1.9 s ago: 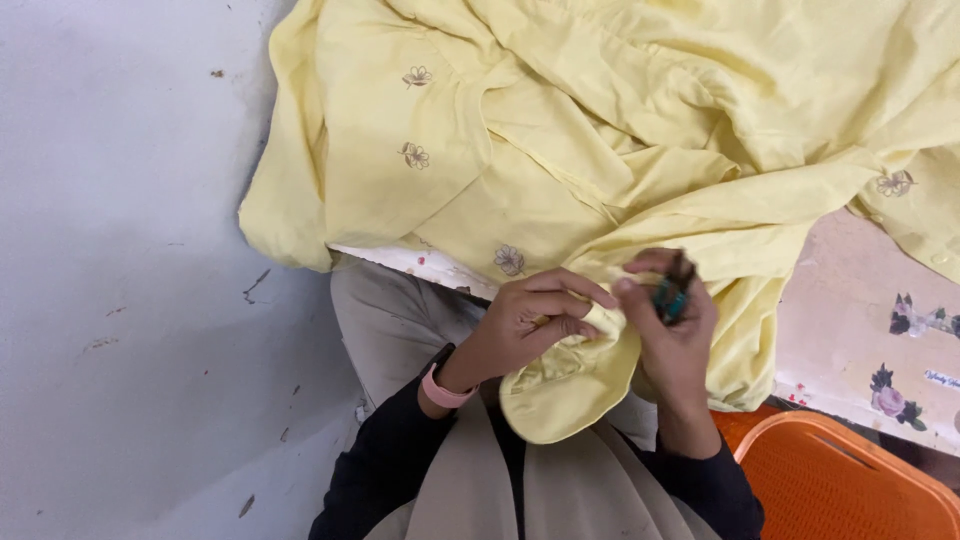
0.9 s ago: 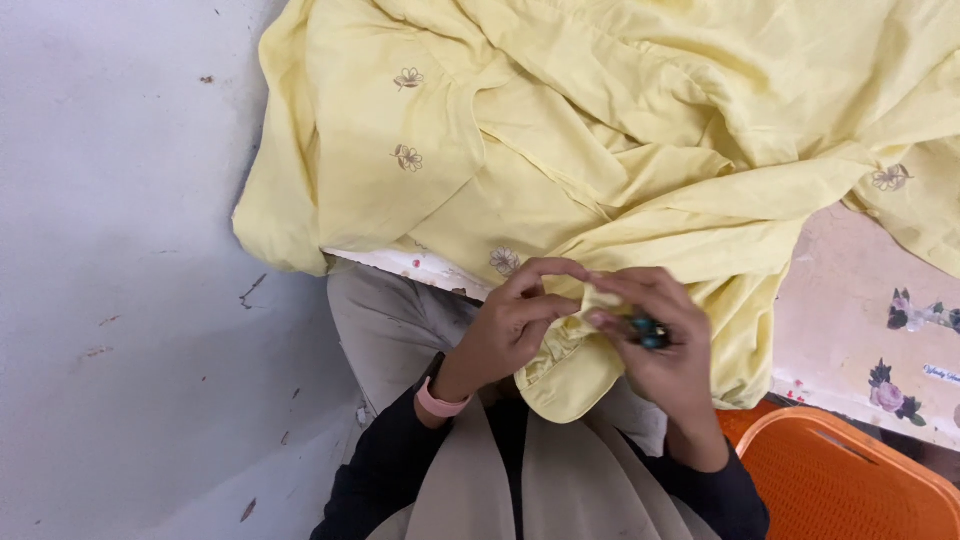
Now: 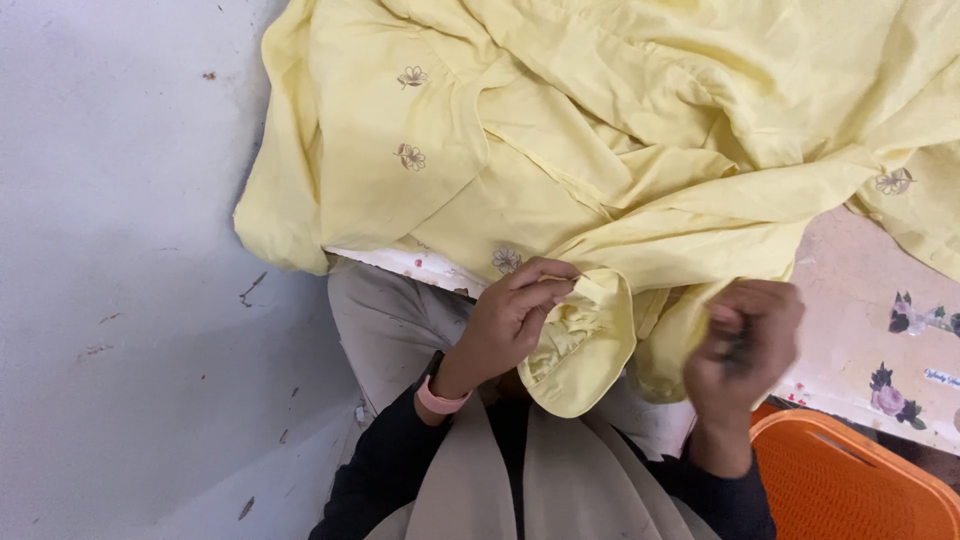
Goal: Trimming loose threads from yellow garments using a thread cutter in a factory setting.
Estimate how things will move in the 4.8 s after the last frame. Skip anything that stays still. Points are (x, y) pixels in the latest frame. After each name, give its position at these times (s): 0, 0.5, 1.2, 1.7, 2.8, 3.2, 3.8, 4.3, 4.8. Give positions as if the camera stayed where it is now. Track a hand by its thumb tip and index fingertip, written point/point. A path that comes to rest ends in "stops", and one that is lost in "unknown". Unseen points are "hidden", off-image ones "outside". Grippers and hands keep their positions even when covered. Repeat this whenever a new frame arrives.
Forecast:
teal thread cutter: (735, 348) (647, 362) (679, 311) (680, 322) (704, 315) (687, 349) (675, 411) (649, 394) (620, 398)
left hand: (551, 294)/(576, 289) (565, 296)/(585, 286) (571, 299)/(586, 296) (579, 303)/(577, 295) (553, 330)/(589, 311) (509, 311)/(537, 273) (531, 293)/(554, 284) (534, 313)/(548, 336) (540, 333)/(553, 300)
right hand: (728, 294)/(720, 307) (617, 306)/(625, 303) (609, 319)/(639, 276) (613, 313)/(631, 284) (633, 298)/(661, 268) (635, 302)/(699, 292) (628, 400)/(605, 397) (625, 378)/(608, 360) (597, 358)/(584, 353)

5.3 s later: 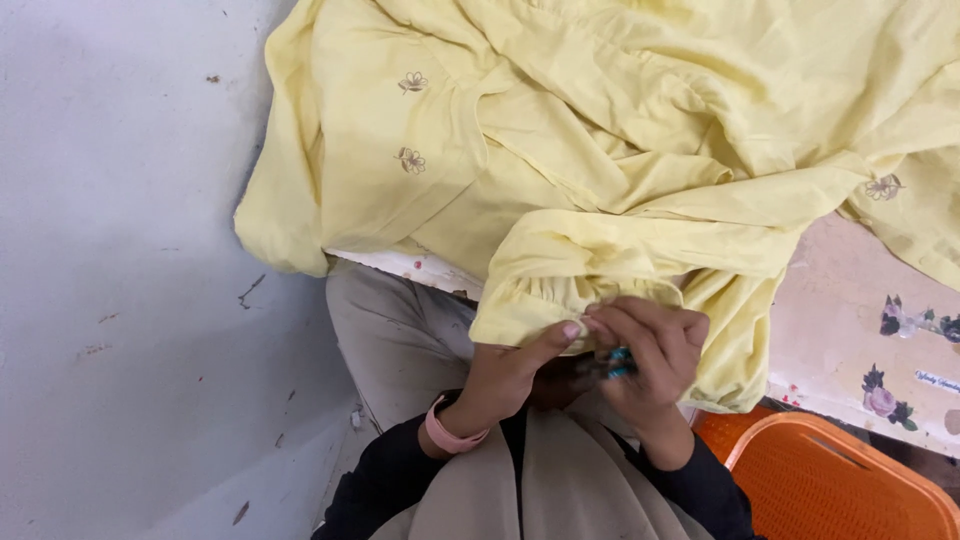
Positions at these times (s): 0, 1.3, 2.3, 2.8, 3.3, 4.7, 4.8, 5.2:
teal thread cutter: (612, 364) (644, 384) (638, 371) (634, 373) (633, 362) (596, 390) (599, 392) (623, 382)
left hand: (571, 325)/(564, 273) (495, 322)/(522, 270) (541, 312)/(556, 306) (485, 285)/(490, 287) (448, 269)/(465, 263) (572, 363)/(581, 357) (568, 370)/(574, 361) (578, 369)/(586, 360)
right hand: (591, 318)/(598, 310) (633, 328)/(627, 318) (585, 379)/(598, 339) (613, 350)/(628, 344) (614, 349)/(613, 335) (612, 362)/(586, 342) (601, 366)/(587, 345) (589, 370)/(593, 354)

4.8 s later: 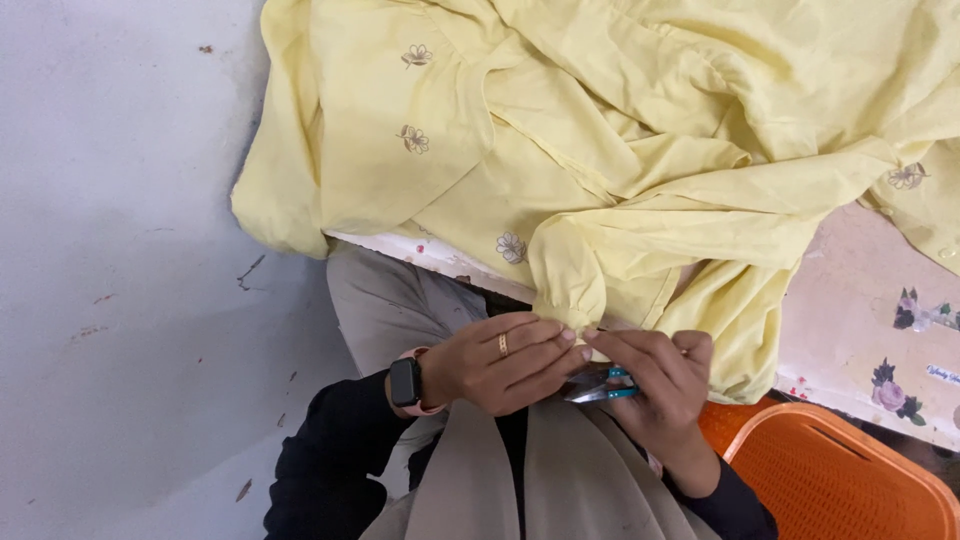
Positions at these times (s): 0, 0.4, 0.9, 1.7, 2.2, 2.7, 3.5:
teal thread cutter: (605, 384) (630, 374) (654, 344) (644, 349) (673, 337) (675, 307) (646, 379)
left hand: (574, 362)/(580, 353) (585, 361)/(593, 352) (573, 361)/(570, 361) (572, 366)/(575, 366) (518, 295)/(504, 291) (487, 262)/(482, 255) (483, 266)/(486, 240)
right hand: (607, 358)/(593, 335) (594, 361)/(600, 345) (631, 349)/(651, 327) (623, 355)/(629, 335) (654, 339)/(664, 320) (653, 312)/(681, 282) (602, 353)/(597, 373)

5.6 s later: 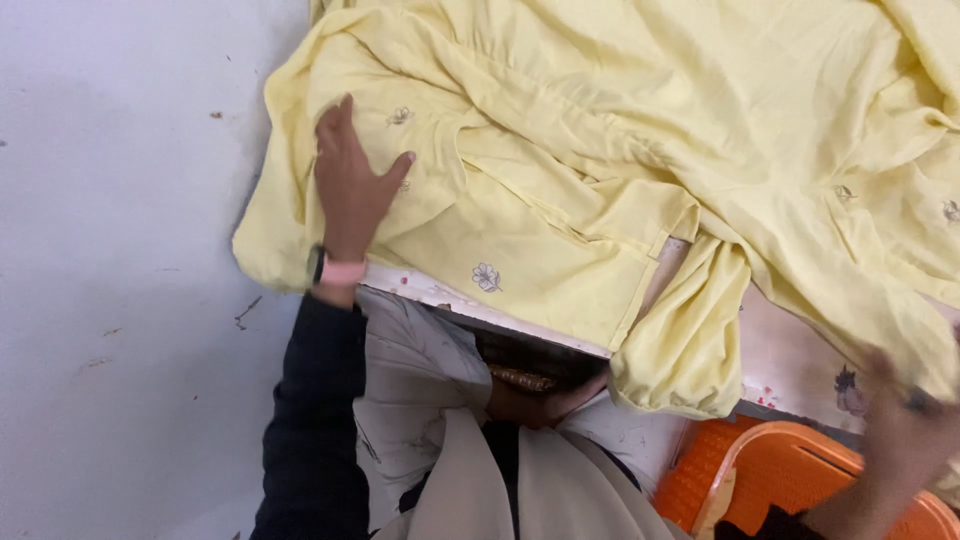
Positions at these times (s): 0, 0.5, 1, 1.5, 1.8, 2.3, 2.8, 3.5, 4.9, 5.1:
teal thread cutter: (918, 399) (858, 372) (787, 340) (702, 301) (675, 323) (660, 322) (653, 332) (655, 330) (886, 416) (704, 341)
yellow embroidered garment: (630, 158) (631, 190) (632, 191) (639, 189) (637, 186) (644, 183) (636, 191) (630, 191) (605, 205) (598, 205)
left hand: (409, 154)/(347, 101) (163, 50)/(181, 54) (332, 106)/(303, 54) (591, 224)/(600, 204) (599, 227)/(583, 206) (606, 245)/(576, 212) (588, 300)/(557, 260) (587, 309)/(565, 266) (390, 219)/(378, 177) (472, 264)/(441, 213)

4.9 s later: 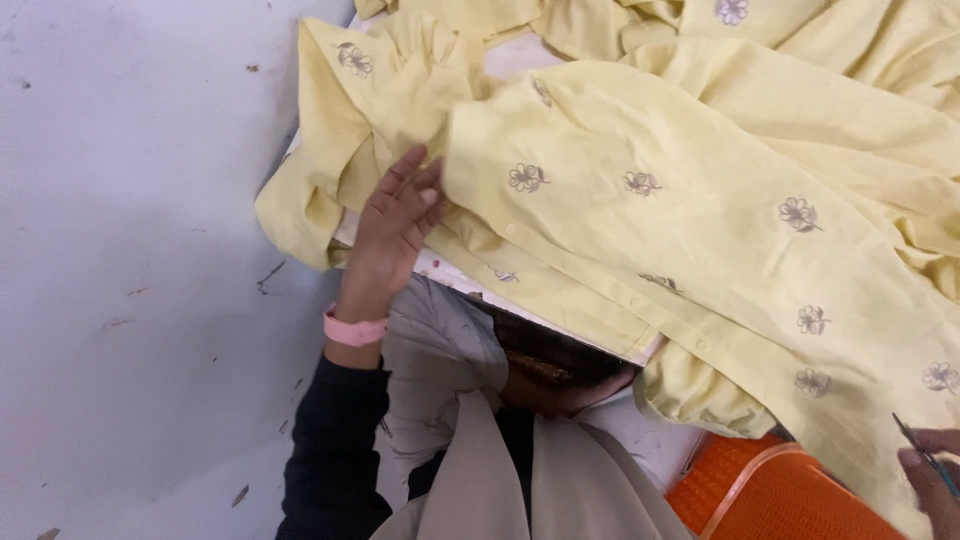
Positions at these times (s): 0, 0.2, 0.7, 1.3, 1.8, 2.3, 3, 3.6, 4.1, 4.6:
teal thread cutter: (927, 455) (750, 359) (554, 271) (557, 275) (656, 320) (607, 301) (624, 310) (641, 297) (649, 290) (645, 317)
left hand: (432, 197)/(422, 150) (514, 254)/(484, 195) (502, 229)/(514, 220) (501, 245)/(518, 246) (565, 274)/(574, 273) (563, 278)/(577, 274) (510, 235)/(518, 226) (486, 109)/(469, 140) (592, 246)/(578, 215) (595, 266)/(600, 277)
right hand: (900, 456)/(916, 439) (725, 376)/(755, 340) (546, 273)/(558, 257) (539, 273)/(550, 260) (628, 320)/(656, 300) (597, 301)/(608, 290) (614, 311)/(630, 300) (636, 298)/(652, 287) (617, 289)/(651, 272) (612, 315)/(635, 294)

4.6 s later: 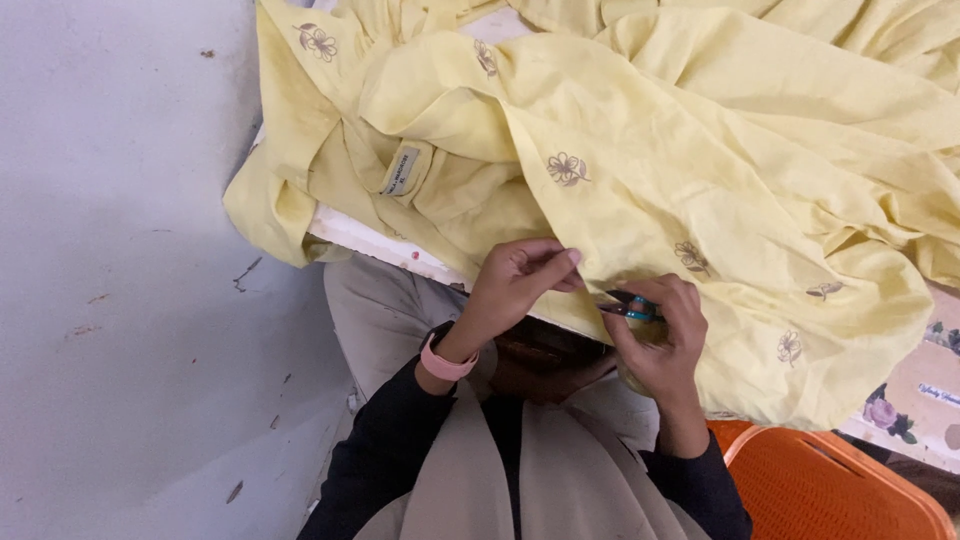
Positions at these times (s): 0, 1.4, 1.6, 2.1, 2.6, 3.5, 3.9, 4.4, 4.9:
teal thread cutter: (630, 306) (623, 364) (655, 357) (645, 310) (633, 310) (627, 312) (649, 315) (613, 303) (628, 337)
yellow embroidered garment: (641, 183) (653, 201) (656, 199) (667, 196) (661, 199) (647, 197) (646, 198) (626, 187) (616, 191)
left hand: (578, 256)/(583, 267) (573, 270)/(569, 274) (583, 277)/(579, 283) (604, 281)/(598, 259) (609, 286)/(593, 259) (578, 286)/(545, 254) (574, 280)/(542, 251) (523, 221)/(539, 209) (551, 209)/(546, 164)
right hand: (596, 305)/(619, 283) (600, 341)/(591, 345) (595, 351)/(641, 329) (639, 311)/(651, 301) (627, 310)/(638, 299) (622, 313)/(636, 307) (635, 318)/(652, 301) (612, 305)/(623, 291) (634, 339)/(641, 329)

